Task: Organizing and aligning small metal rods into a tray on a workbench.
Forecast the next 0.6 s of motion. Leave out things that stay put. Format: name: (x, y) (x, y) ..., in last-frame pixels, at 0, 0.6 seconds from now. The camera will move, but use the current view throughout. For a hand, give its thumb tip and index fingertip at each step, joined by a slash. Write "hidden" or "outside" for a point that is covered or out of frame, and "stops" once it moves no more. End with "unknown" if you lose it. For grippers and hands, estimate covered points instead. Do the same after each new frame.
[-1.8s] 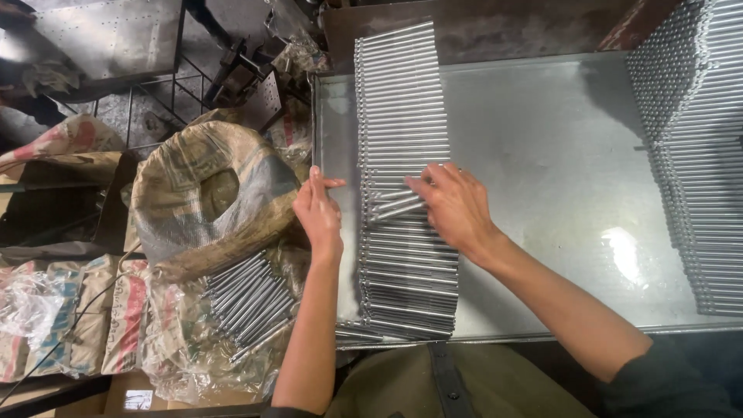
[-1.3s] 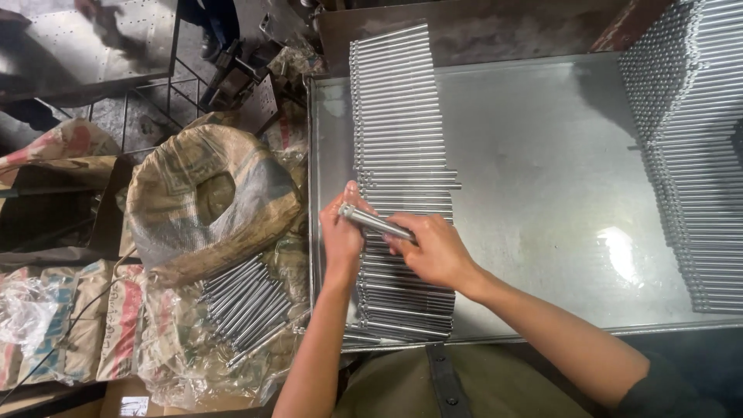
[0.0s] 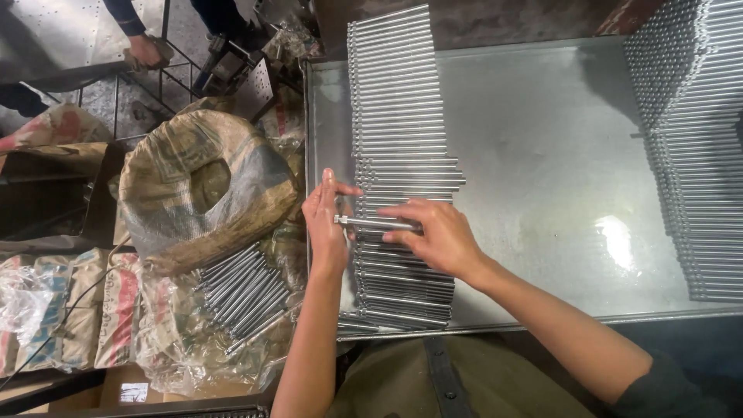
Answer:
left hand: (325, 172)/(351, 193) (346, 184)/(364, 209)

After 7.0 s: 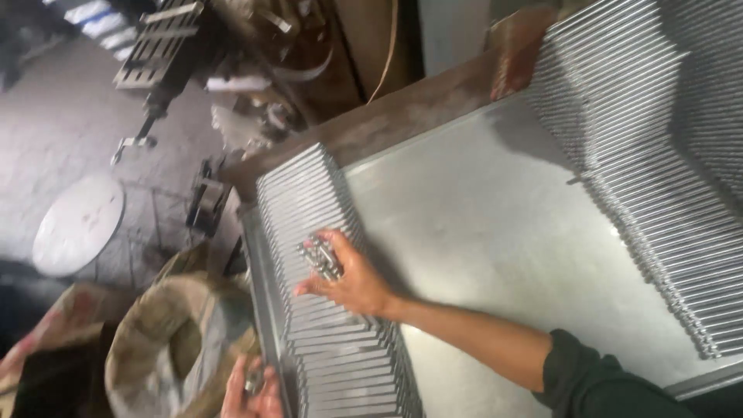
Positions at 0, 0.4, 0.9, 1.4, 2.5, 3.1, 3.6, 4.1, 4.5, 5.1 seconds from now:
small metal ring gauge: (252, 382) outside outside outside outside hidden hidden hidden hidden hidden
bunch of shiny metal rods: (324, 260) (308, 346) (322, 352) (265, 371) (307, 391) outside outside (301, 416) outside (296, 397)
left hand: (231, 377)/(238, 363) (229, 401)/(252, 403) (225, 408)/(245, 411) (196, 417)/(223, 415) outside/(236, 416) outside outside outside (232, 404)/outside outside
right hand: (302, 280)/(312, 239) (272, 366)/(283, 314) (292, 376)/(297, 375) (268, 399)/(276, 405) (342, 383)/(316, 379) outside outside outside/(312, 413) outside (306, 409)/(305, 396)

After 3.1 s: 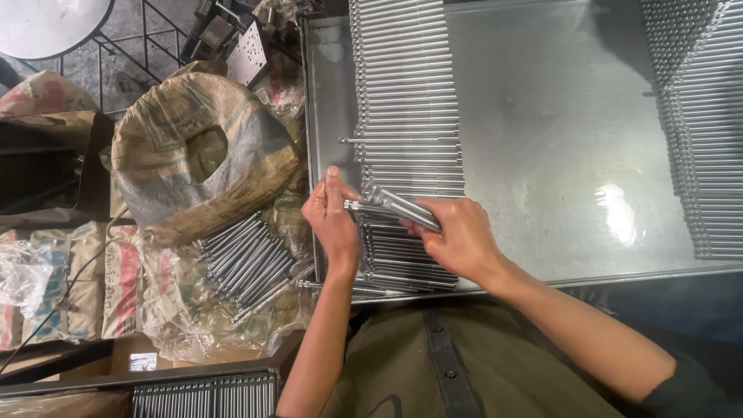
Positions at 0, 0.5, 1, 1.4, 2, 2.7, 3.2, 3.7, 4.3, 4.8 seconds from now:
bunch of shiny metal rods: (401, 208) (416, 204) (400, 193) (406, 198) (400, 173) (413, 95) (397, 207) (392, 209) (395, 198) (387, 190)
left hand: (326, 172)/(354, 200) (336, 172)/(357, 200) (315, 157)/(347, 177) (342, 157)/(366, 186) (276, 159)/(305, 179) (272, 160)/(304, 164) (348, 158)/(373, 190) (330, 166)/(354, 191) (318, 160)/(345, 181) (342, 160)/(369, 186)
right hand: (417, 229)/(405, 224) (407, 226)/(412, 233) (434, 209)/(416, 189) (423, 219)/(406, 206) (409, 186)/(410, 175) (400, 125)/(404, 133) (415, 220)/(411, 211) (407, 217)/(401, 215) (417, 201)/(408, 190) (401, 208)/(390, 198)

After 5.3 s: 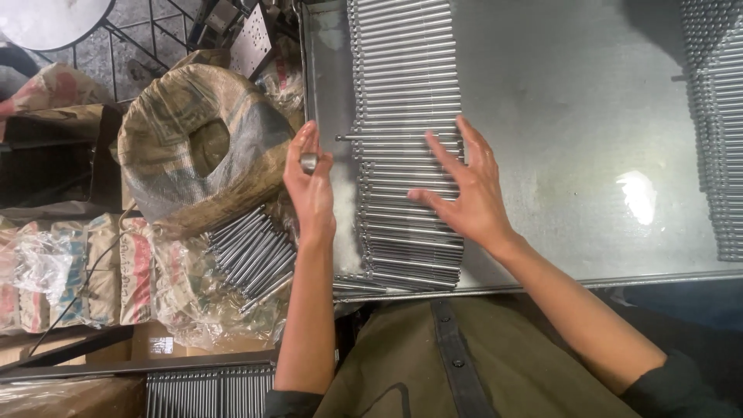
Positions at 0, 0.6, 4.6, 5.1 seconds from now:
small metal ring gauge: (309, 163) (378, 151) hidden (286, 183)
left hand: (332, 153)/(310, 125) (402, 142)/(369, 113) unknown
right hand: (409, 191)/(431, 138) (452, 140)/(477, 89) outside outside

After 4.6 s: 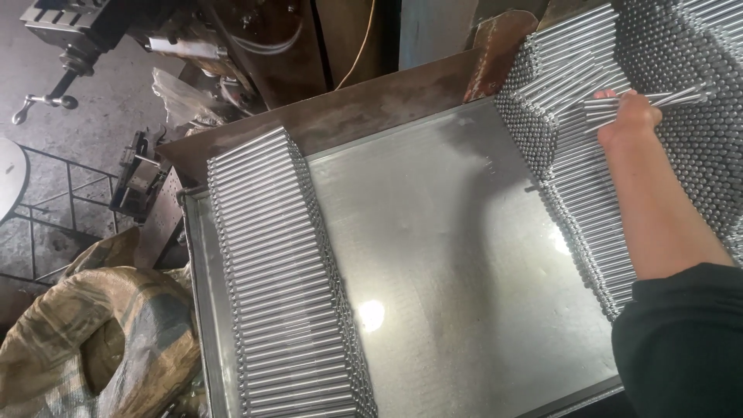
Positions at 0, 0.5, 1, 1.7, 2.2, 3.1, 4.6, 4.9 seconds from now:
small metal ring gauge: hidden outside (173, 406) hidden hidden hidden outside outside
bunch of shiny metal rods: (639, 106) (558, 177) (262, 318) outside outside outside (244, 359) (216, 414)
right hand: (608, 133)/(631, 95) (541, 162)/(531, 159) (244, 352)/(241, 345) outside outside outside (228, 390)/(228, 379) outside

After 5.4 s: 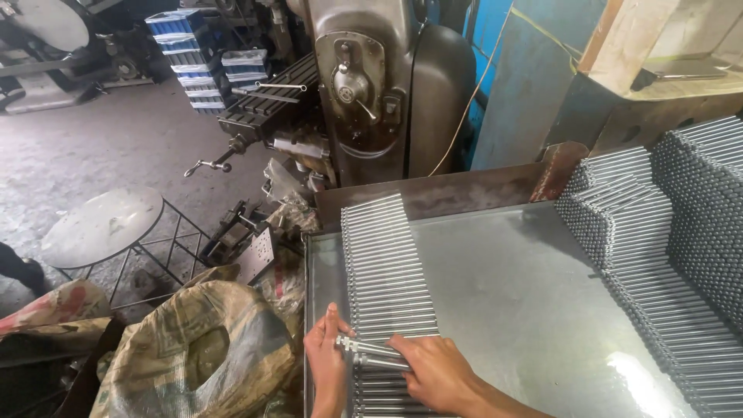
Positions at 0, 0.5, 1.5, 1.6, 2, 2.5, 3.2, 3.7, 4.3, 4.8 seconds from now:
small metal ring gauge: hidden hidden hidden hidden hidden hidden hidden hidden (323, 345) (342, 252)
bunch of shiny metal rods: (378, 354) (384, 336) (380, 356) (382, 358) (380, 349) (371, 362) (374, 358) (372, 349) (392, 323) (371, 228)
left hand: (331, 307)/(347, 336) (335, 301)/(351, 329) (335, 317)/(355, 342) (335, 316)/(355, 343) (334, 315)/(352, 347) (336, 319)/(356, 345) (344, 321)/(363, 352) (335, 321)/(357, 352) (340, 332)/(331, 313) (353, 249)/(338, 232)
right hand: (410, 363)/(394, 354) (396, 354)/(387, 357) (397, 367)/(384, 357) (401, 370)/(382, 355) (386, 359)/(382, 364) (398, 366)/(374, 350) (386, 369)/(372, 355) (383, 364)/(369, 353) (417, 341)/(393, 318) (384, 234)/(373, 224)

